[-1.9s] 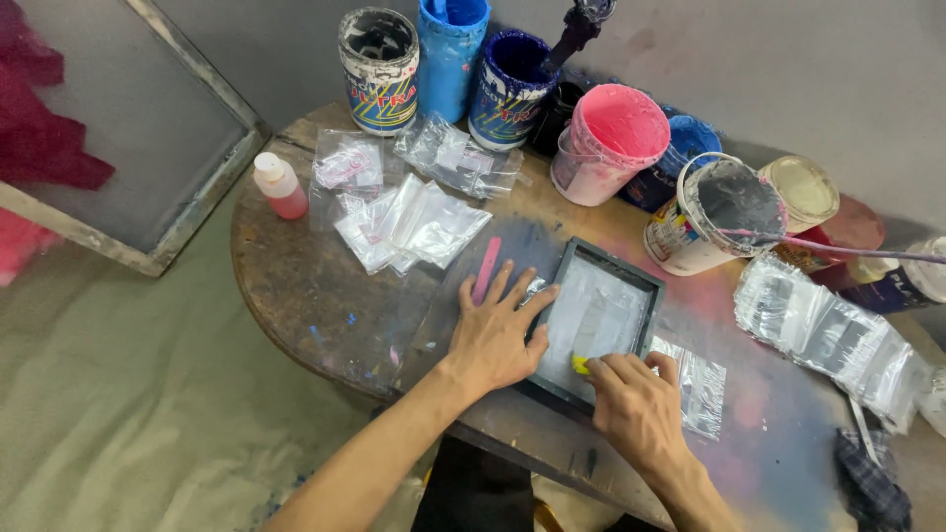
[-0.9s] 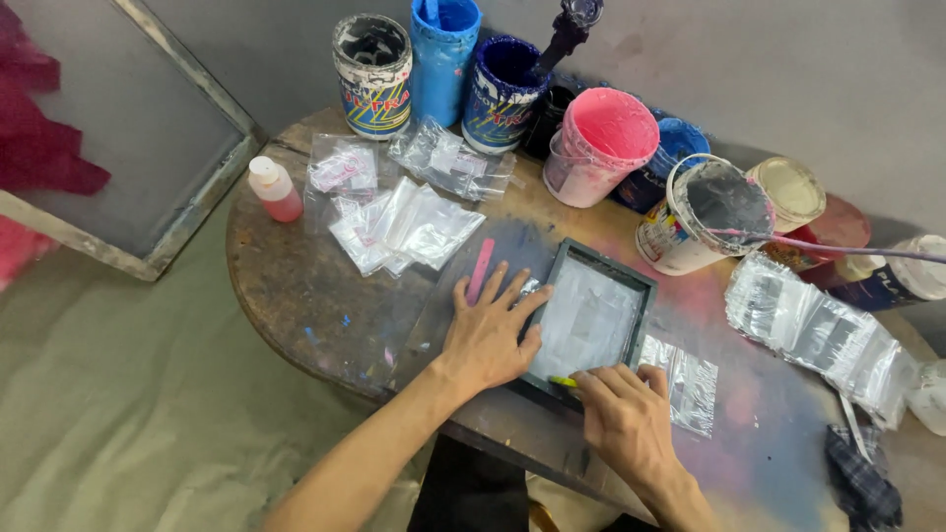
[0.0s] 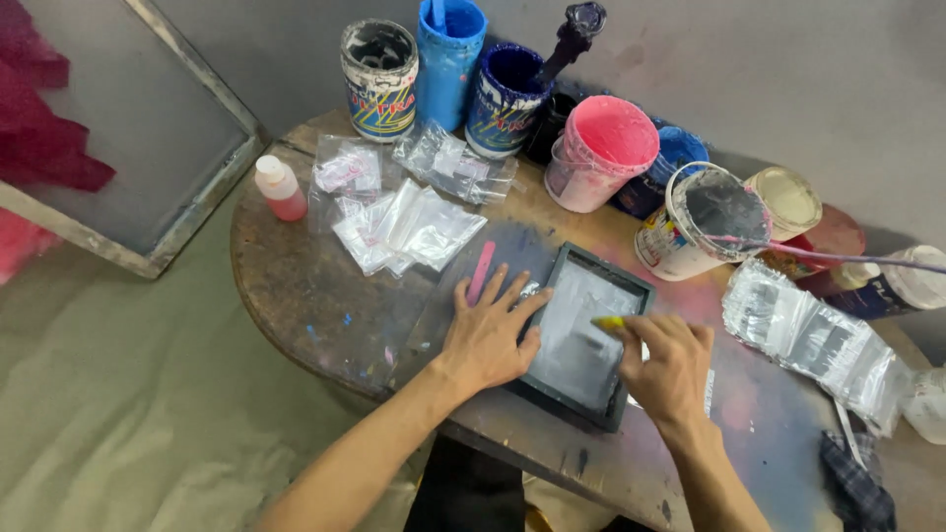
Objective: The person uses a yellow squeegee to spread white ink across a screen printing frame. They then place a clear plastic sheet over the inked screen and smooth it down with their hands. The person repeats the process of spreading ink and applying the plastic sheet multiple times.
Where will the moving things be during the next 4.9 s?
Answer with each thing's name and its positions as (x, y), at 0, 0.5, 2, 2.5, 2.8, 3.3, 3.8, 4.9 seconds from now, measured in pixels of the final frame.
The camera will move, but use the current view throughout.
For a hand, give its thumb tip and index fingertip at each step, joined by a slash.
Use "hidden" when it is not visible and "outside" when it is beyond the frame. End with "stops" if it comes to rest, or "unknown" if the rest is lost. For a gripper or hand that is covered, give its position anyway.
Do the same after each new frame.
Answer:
yellow squeegee: (609, 322) (582, 347) (607, 289) (597, 287) (589, 306) (570, 362) (597, 359) (631, 366)
right hand: (618, 325)/(621, 328) (593, 351)/(589, 358) (615, 292)/(617, 292) (605, 287)/(607, 287) (598, 307)/(596, 310) (595, 369)/(578, 369) (608, 365)/(608, 362) (668, 364)/(670, 347)

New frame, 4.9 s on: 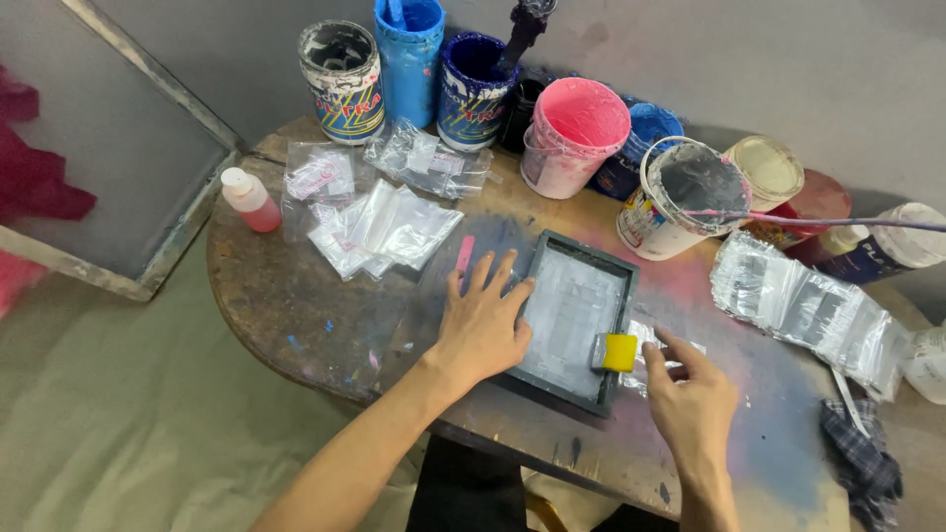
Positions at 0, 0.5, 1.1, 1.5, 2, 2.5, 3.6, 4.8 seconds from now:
right hand: (651, 348)/(653, 330) (638, 376)/(638, 358) (611, 399)/(628, 371) (607, 403)/(626, 370) (608, 404)/(618, 372) (610, 403)/(617, 379) (608, 408)/(623, 371) (611, 410)/(623, 373)

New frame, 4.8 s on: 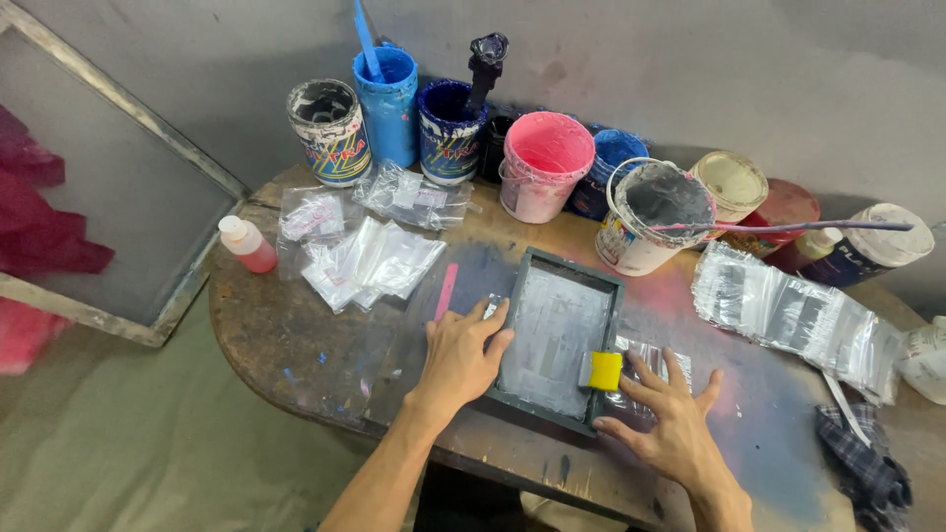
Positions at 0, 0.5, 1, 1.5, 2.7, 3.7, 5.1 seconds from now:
small black screen printing frame: (554, 341) (554, 341) (554, 341) (554, 341) (489, 340) (486, 330) (525, 334)
strip of clear plastic sheet: (646, 372) (646, 372) (646, 372) (646, 372) (619, 362) (615, 365) (646, 379)
left hand: (508, 334)/(508, 304) (507, 336)/(510, 304) (507, 338)/(510, 308) (506, 338)/(510, 308) (428, 341)/(422, 309) (433, 327)/(427, 299) (480, 324)/(475, 295)
right hand: (597, 424)/(609, 387) (599, 424)/(610, 382) (599, 421)/(608, 380) (599, 424)/(607, 380) (643, 414)/(647, 376) (687, 409)/(682, 373) (712, 425)/(710, 386)

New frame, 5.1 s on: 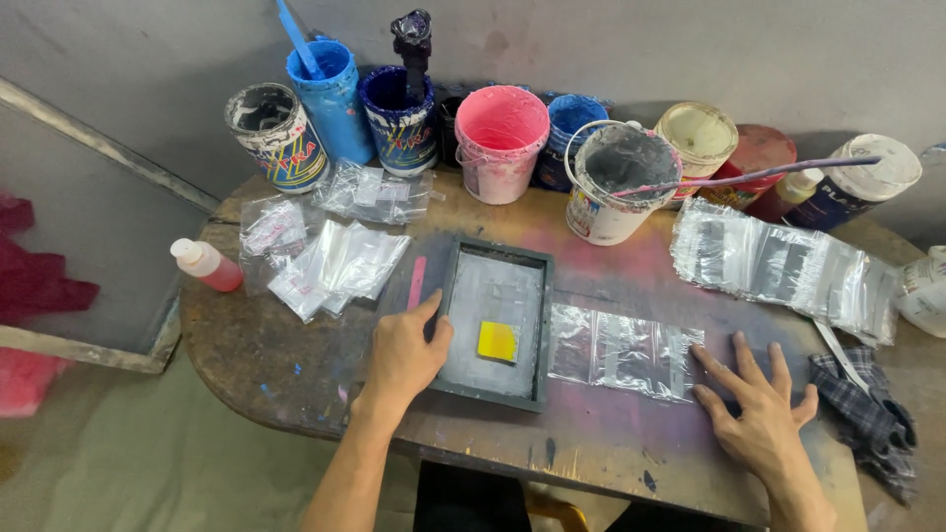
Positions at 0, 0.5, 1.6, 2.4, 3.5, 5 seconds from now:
yellow squeegee: (498, 341) (498, 341) (498, 341) (491, 338) (531, 331) (509, 289)
right hand: (698, 391)/(693, 351) (698, 390)/(693, 352) (530, 353)/(534, 339) (481, 358)/(477, 329) (518, 331)/(530, 299) (506, 297)/(507, 283)

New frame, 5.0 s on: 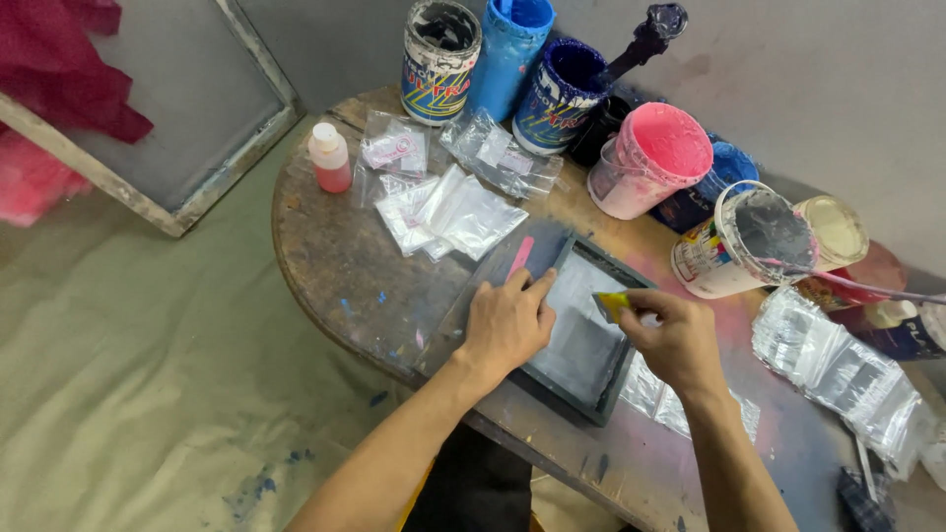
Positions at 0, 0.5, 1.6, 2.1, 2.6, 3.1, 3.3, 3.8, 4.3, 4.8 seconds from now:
yellow squeegee: (610, 304) (585, 301) (563, 359) (556, 354) (556, 358) (596, 290) (598, 285) (593, 319) (572, 312) (608, 281)
right hand: (617, 313)/(622, 299) (584, 310)/(582, 304) (565, 373)/(559, 365) (560, 369)/(555, 368) (558, 367)/(560, 370) (602, 295)/(601, 293) (607, 293)/(605, 289) (601, 324)/(599, 321) (580, 320)/(572, 329) (625, 287)/(622, 284)

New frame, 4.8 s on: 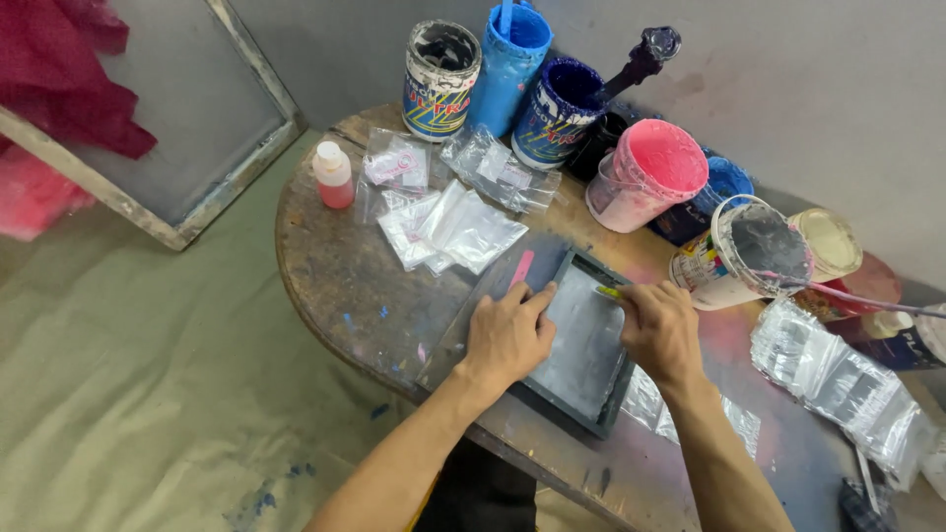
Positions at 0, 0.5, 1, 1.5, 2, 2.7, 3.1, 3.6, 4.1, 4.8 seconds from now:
yellow squeegee: (608, 293) (575, 365) (600, 294) (562, 367) (562, 345) (607, 370) (609, 383) (623, 383) stops
right hand: (625, 299)/(621, 295) (588, 374)/(576, 378) (612, 296)/(608, 298) (585, 374)/(568, 377) (578, 350)/(568, 354) (624, 377)/(618, 367) (634, 384)/(622, 382) (633, 382)/(632, 386) (644, 380)/(644, 380) (654, 419)/(646, 412)

